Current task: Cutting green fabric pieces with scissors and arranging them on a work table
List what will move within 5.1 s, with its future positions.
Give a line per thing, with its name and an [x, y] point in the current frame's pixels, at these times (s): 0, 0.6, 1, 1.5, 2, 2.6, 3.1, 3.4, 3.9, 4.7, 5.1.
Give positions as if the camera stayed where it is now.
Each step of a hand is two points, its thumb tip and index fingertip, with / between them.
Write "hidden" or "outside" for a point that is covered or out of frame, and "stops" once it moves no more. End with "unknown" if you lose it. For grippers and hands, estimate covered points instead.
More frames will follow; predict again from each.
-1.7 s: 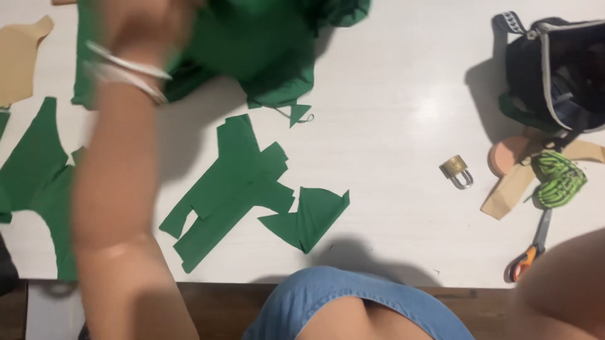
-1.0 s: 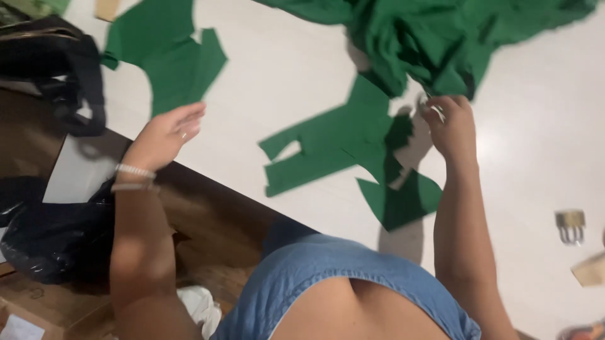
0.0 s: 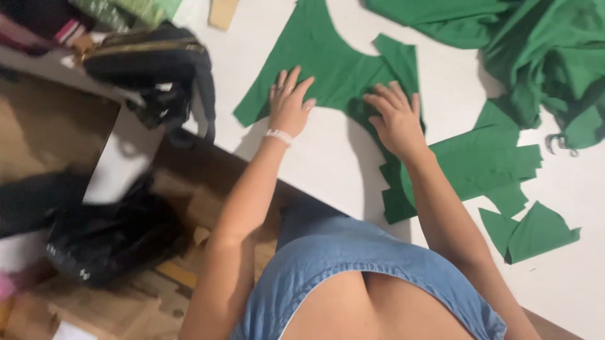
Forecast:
large hourglass-shaped green fabric piece: [338, 77] [325, 75] [316, 63] stops
small folded triangular green scrap: [529, 233] [529, 233] [531, 228] outside outside outside outside stops
bunch of green fabric strips: [487, 161] [487, 161] [492, 161] [554, 221] [595, 233] [576, 229] [569, 225] stops
narrow T-shaped green fabric panel: [463, 175] [463, 175] [462, 174] [526, 222] [568, 230] [552, 227] [544, 225] stops
wide Y-shaped green fabric panel: [406, 198] [406, 198] [415, 202] [479, 253] [532, 256] [530, 258] [536, 256] stops
left hand: [312, 105]/[313, 82] [301, 92]/[295, 74] [467, 184]/[485, 149] [552, 258]/[574, 230] [601, 272]/outside [588, 270]/outside stops
right hand: [376, 121]/[373, 100] [553, 219]/[567, 207] [515, 236]/[534, 224] [601, 291]/outside outside outside outside outside outside outside outside

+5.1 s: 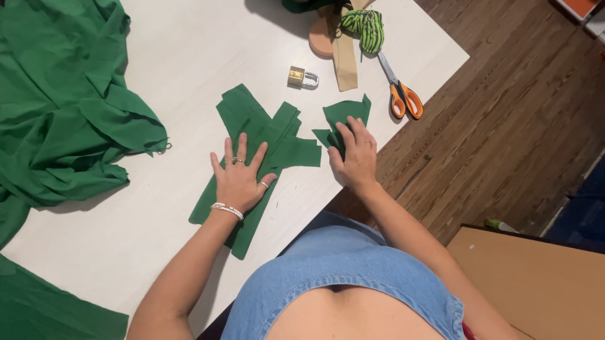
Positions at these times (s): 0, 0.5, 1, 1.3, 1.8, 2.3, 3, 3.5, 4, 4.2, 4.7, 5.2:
right hand: [329, 149]/[338, 125] [306, 171]/[311, 146] [263, 213]/[266, 186] [264, 212]/[266, 186] [264, 211]/[267, 187] [265, 210]/[267, 187] [265, 211]/[267, 187] [265, 211]/[267, 187] [264, 212]/[266, 188] [265, 211]/[267, 187] [265, 211]/[267, 187] [265, 224]/[275, 228]

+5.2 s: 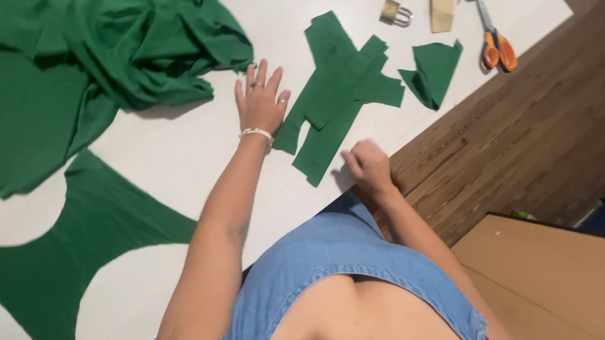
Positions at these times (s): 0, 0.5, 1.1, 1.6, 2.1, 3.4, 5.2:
bunch of green fabric strips: [344, 80] [344, 80] [344, 80] [344, 80] [344, 80] [344, 80] [390, 8]
left hand: [285, 94]/[280, 71] [265, 91]/[272, 90] [270, 88]/[270, 88] [282, 93]/[275, 75] [285, 92]/[277, 88] [284, 96]/[277, 83] [274, 96]/[273, 96]
right hand: [340, 154]/[349, 160] [315, 183]/[336, 192] [318, 185]/[334, 192] [330, 190]/[329, 176] [331, 194]/[332, 188] [331, 192]/[326, 180] outside

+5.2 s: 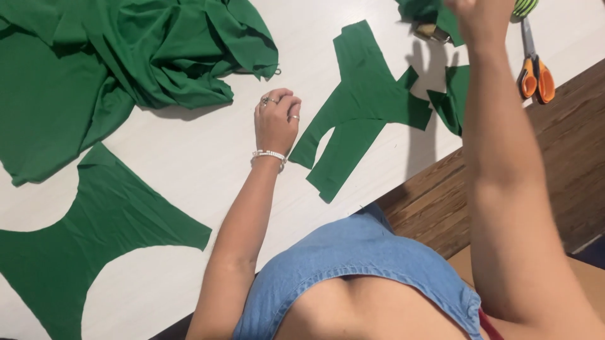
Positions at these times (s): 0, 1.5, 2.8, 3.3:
bunch of green fabric strips: [430, 17] [420, 2] stops
narrow T-shaped green fabric panel: [364, 102] [223, 168] [226, 182] [226, 182]
wide Y-shaped green fabric panel: [343, 156] [343, 156] [356, 109] [370, 100]
left hand: [298, 103]/[297, 103] [244, 210]/[236, 204] [327, 56]/[337, 47] [361, 59]/[364, 32]
right hand: [443, 4]/[451, 4] [215, 235]/[173, 215] [371, 41]/[372, 37] [444, 142]/[434, 142]

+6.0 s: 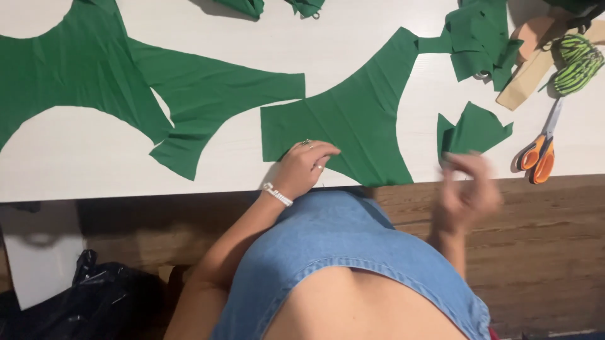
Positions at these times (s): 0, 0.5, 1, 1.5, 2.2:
large hourglass-shaped green fabric piece: [52, 71] [20, 82] [24, 82] [19, 79] [16, 90]
narrow T-shaped green fabric panel: [203, 99] [203, 99] [193, 102] [218, 92] [217, 86]
wide Y-shaped green fabric panel: [354, 118] [345, 112] [331, 106] stops
left hand: [323, 158]/[337, 155] [126, 115]/[116, 100] [102, 124]/[74, 100] [106, 127]/[89, 107] [103, 125]/[106, 118]
right hand: [462, 173]/[457, 165] [310, 107]/[331, 77] [200, 135]/[216, 98] [224, 146]/[244, 96] [148, 180]/[149, 155]

